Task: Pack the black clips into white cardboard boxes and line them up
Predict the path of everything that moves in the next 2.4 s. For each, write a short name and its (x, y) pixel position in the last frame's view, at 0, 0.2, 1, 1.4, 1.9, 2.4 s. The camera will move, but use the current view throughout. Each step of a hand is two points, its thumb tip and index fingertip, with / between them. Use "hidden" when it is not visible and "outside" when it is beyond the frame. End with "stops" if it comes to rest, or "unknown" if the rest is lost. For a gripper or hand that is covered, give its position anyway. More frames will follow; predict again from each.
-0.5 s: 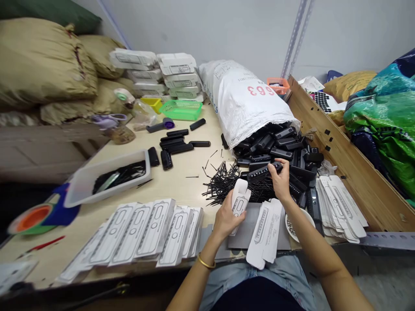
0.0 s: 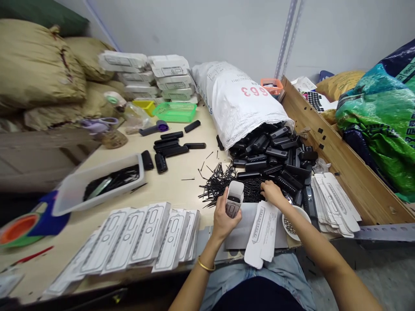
white cardboard box: (233, 200) (239, 198) (248, 203) (241, 207) (193, 217) (191, 236)
left hand: (238, 209)/(228, 187) (243, 207)/(233, 186) (251, 214)/(246, 196) (253, 212)/(237, 193) (207, 213)/(194, 199) (223, 236)/(211, 220)
right hand: (262, 188)/(263, 189) (266, 186)/(265, 188) (248, 192)/(248, 188) (248, 201)/(244, 197) (248, 207)/(245, 198) (249, 210)/(247, 206)

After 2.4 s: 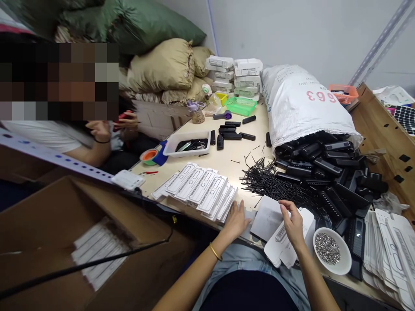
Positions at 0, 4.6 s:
right hand: (283, 206)/(280, 203) (238, 208)/(235, 201)

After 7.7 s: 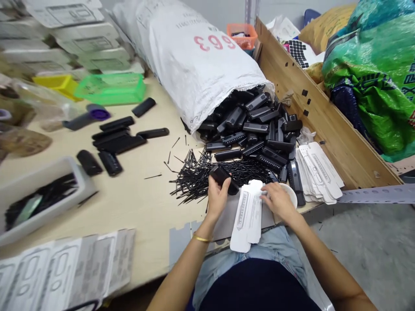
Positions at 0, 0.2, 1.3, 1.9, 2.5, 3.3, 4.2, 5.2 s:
white cardboard box: (243, 216) (242, 216) (246, 223) (248, 216) (211, 195) (218, 193) (220, 197) (207, 203)
black plastic clip: (224, 180) (224, 173) (219, 170) (219, 170) (224, 164) (217, 193) hidden hidden
left hand: (228, 176)/(222, 169) (235, 182)/(218, 165) (249, 194)/(234, 183) (246, 198)/(234, 179) (220, 200)/(206, 188) (225, 199)/(211, 181) (235, 202)/(219, 189) (216, 201)/(200, 192)
right hand: (262, 196)/(262, 193) (256, 196)/(258, 187) (251, 183)/(249, 186) (257, 183)/(256, 181) (222, 168)/(221, 158) (239, 173)/(238, 176) (226, 187)/(226, 187) (243, 195)/(237, 187)

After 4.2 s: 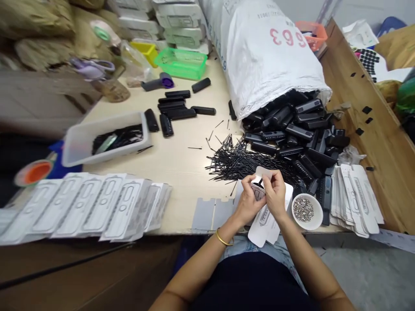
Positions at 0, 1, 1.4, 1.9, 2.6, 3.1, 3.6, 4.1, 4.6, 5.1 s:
white cardboard box: (259, 187) (240, 187) (197, 193) stops
white cardboard box: (262, 223) (262, 223) (262, 223) (262, 223) (262, 223) (262, 223) (262, 223) (262, 223) (268, 213) (273, 217)
black plastic clip: hidden (267, 146) (267, 146) (274, 152) (265, 189) (265, 189) (267, 185) (252, 170) (257, 161) (257, 161)
left hand: (267, 196)/(256, 178) (248, 188)/(236, 174) (269, 163)/(272, 150) (281, 160)/(279, 150) (263, 183)/(270, 180) (261, 183)/(269, 181) (265, 182)/(262, 174) (257, 168)/(253, 162) (288, 196)/(292, 198) (283, 190)/(276, 182)
right hand: (265, 179)/(264, 179) (277, 192)/(273, 183) (307, 208)/(304, 208) (307, 207)/(303, 207) (295, 204)/(290, 201) (287, 201)/(284, 202) (281, 201)/(281, 203) (282, 201)/(285, 191) (291, 182)/(295, 187) (283, 183)/(280, 188)

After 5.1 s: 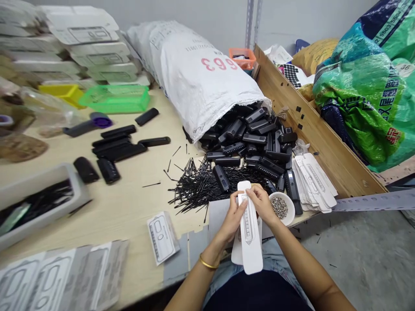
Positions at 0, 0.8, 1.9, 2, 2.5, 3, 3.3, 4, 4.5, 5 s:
white cardboard box: (250, 227) (246, 210) (214, 201) (215, 200) (226, 196) (233, 199) (233, 199) (230, 206) (231, 205) (219, 207)
black plastic clip: (221, 178) (221, 178) (215, 201) (216, 200) hidden hidden hidden hidden hidden hidden
thin black stick: hidden hidden hidden hidden (252, 172) (241, 196) (240, 194) hidden hidden hidden
left hand: (248, 199)/(243, 192) (241, 213)/(234, 192) (222, 207)/(210, 193) (223, 206)/(211, 190) (229, 203)/(221, 185) (235, 205)/(228, 185) (237, 205)/(226, 184) (243, 206)/(228, 189) (244, 205)/(231, 194) (230, 203)/(218, 195)
right hand: (248, 191)/(247, 197) (252, 185)/(249, 186) (245, 188)/(244, 189) (248, 187)/(247, 191) (255, 174)/(252, 175) (245, 184)/(244, 185) (246, 188)/(245, 190) (239, 196)/(233, 193) (238, 196)/(236, 194) (236, 205)/(233, 192)

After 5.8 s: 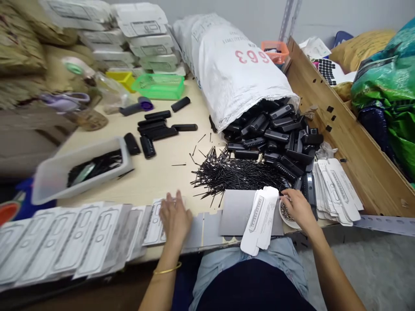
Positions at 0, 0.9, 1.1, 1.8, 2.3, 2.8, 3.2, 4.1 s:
black plastic clip: hidden (285, 172) (285, 172) (278, 172) (269, 165) (254, 181) (244, 189) (244, 191)
left hand: (187, 208)/(178, 193) (276, 174)/(282, 166) (277, 172)/(280, 165) (275, 175)/(274, 168) (266, 164)/(263, 161) (246, 175)/(247, 172) (239, 185)/(242, 179) (239, 187)/(242, 181)
right hand: (283, 196)/(281, 195) (290, 207)/(287, 208) (290, 208)/(287, 208) (290, 199)/(289, 201) (290, 209)/(288, 208) (285, 197)/(281, 196) (270, 195)/(268, 191) (265, 196)/(263, 195)

